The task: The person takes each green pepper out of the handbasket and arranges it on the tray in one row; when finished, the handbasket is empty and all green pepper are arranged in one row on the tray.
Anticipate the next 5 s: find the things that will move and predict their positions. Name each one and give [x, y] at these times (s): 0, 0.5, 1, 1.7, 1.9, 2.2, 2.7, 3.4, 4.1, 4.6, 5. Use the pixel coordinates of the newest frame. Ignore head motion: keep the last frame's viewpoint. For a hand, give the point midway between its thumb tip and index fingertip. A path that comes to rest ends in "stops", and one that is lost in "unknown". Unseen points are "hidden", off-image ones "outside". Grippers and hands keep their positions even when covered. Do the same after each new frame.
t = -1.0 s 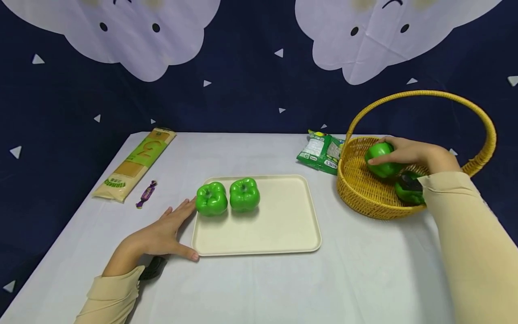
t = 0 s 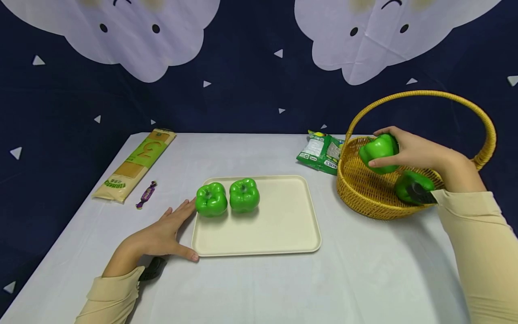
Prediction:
green bell pepper: [380, 154] [372, 154] [361, 155] [326, 166] [317, 171] [307, 176] [293, 181] [281, 189] [277, 192] stops
right hand: [374, 149] [366, 151] [356, 153] [324, 167] [315, 172] [304, 176] [291, 183] [281, 189] [277, 194] stops

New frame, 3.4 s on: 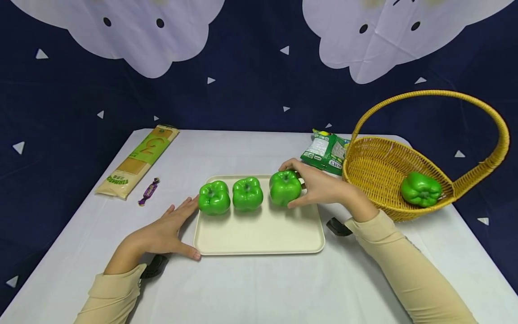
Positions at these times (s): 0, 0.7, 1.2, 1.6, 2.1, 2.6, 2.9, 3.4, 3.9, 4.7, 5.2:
green bell pepper: [421, 190] [421, 190] [421, 190] [421, 190] [421, 190] [421, 190] [421, 190] [421, 190] [421, 190] [421, 193] [407, 192]
right hand: [285, 189] [280, 194] [278, 193] [278, 193] [282, 190] [311, 182] [337, 177] [376, 171] [403, 176] [411, 184] [401, 182]

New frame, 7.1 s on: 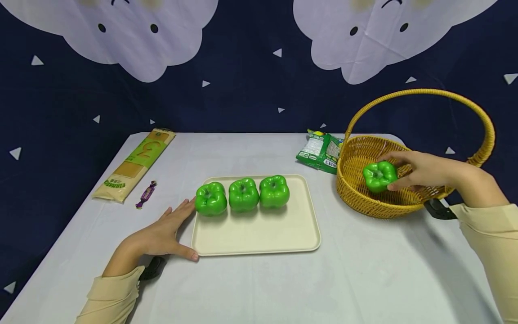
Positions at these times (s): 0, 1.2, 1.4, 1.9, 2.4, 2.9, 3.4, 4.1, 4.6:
green bell pepper: [380, 176] [357, 161] [354, 160] [344, 159] [328, 166] [316, 177] [308, 182] [306, 185] hidden
right hand: [382, 174] [362, 160] [359, 161] [350, 159] [334, 167] [321, 178] [314, 182] [312, 184] unknown

